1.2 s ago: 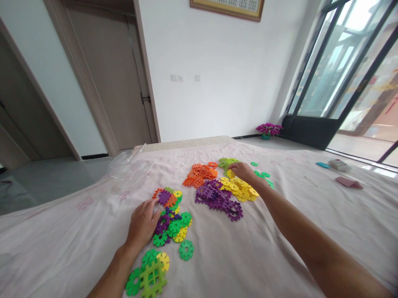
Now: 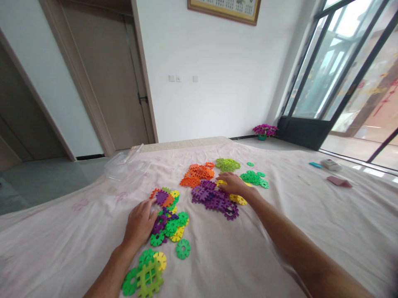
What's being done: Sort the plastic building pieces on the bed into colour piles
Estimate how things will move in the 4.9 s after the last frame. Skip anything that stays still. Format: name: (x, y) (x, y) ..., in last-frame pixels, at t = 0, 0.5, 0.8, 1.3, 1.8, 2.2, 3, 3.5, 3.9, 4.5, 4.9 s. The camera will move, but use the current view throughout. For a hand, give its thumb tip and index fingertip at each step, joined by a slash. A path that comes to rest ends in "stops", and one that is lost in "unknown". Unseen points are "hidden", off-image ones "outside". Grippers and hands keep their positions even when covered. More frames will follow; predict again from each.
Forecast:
orange snowflake disc: (185, 183) (185, 183) (179, 183) (168, 185) stops

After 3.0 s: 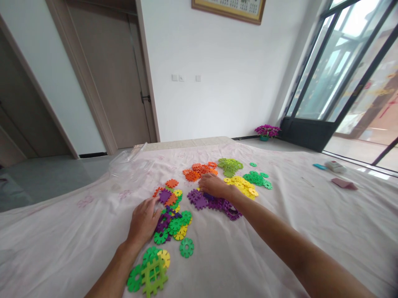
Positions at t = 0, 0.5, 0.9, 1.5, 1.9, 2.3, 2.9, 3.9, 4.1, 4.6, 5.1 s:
right hand: (201, 189)/(204, 191) (229, 170)/(229, 176) (218, 187)/(215, 182) (217, 179)/(214, 175) (240, 172)/(238, 177) (241, 172)/(240, 177) (223, 172)/(226, 179) (191, 212)/(187, 208) (194, 207)/(189, 204) (202, 192)/(198, 190) (188, 220)/(182, 210)

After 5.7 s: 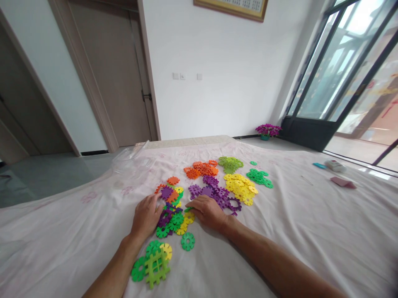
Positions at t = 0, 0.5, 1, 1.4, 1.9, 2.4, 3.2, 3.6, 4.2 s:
green snowflake disc: (189, 209) (213, 181) (249, 174) hidden hidden hidden hidden hidden hidden
right hand: (190, 210)/(186, 209) (213, 183)/(214, 184) (250, 173)/(251, 172) (246, 175)/(241, 171) (208, 195)/(201, 196) (204, 201)/(198, 203) stops

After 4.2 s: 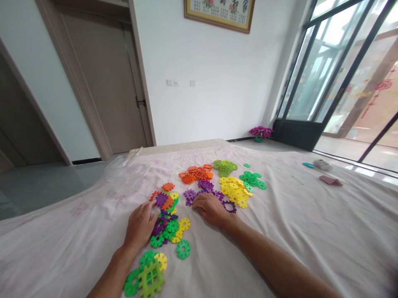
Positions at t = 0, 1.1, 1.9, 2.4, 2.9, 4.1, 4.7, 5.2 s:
dark purple triangular piece: hidden hidden hidden hidden hidden (177, 234) (186, 248) (186, 248)
right hand: (198, 209)/(193, 212) (198, 209)/(193, 211) (193, 216)/(190, 213) (185, 242)/(175, 226) (184, 237)/(172, 229) (187, 224)/(180, 225) (184, 227)/(181, 229) (185, 231)/(177, 230)

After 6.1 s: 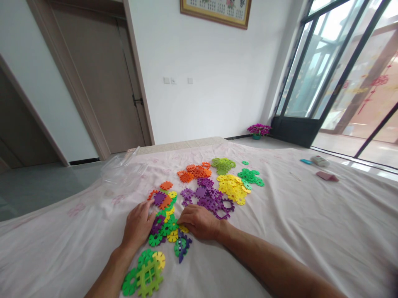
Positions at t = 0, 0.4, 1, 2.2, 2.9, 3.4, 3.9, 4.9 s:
yellow snowflake disc: (183, 228) (181, 227) (192, 224) hidden hidden hidden hidden hidden
green snowflake disc: (175, 223) (175, 223) (175, 223) (176, 219) (188, 204) (246, 172) stops
right hand: (184, 225)/(179, 227) (178, 239)/(174, 226) (190, 238)/(184, 225) (179, 227)/(172, 219) (189, 207)/(185, 203) (245, 175)/(245, 168) unknown

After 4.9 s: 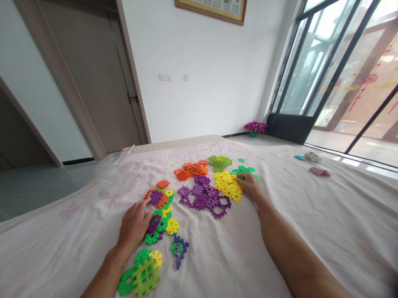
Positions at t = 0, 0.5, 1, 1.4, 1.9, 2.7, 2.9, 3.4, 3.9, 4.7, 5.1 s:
right hand: (240, 181)/(237, 177) (245, 176)/(243, 173) (243, 179)/(239, 174) (244, 179)/(240, 174) (241, 178)/(237, 175) (245, 176)/(244, 169) (244, 177)/(240, 173) (243, 180)/(237, 177) stops

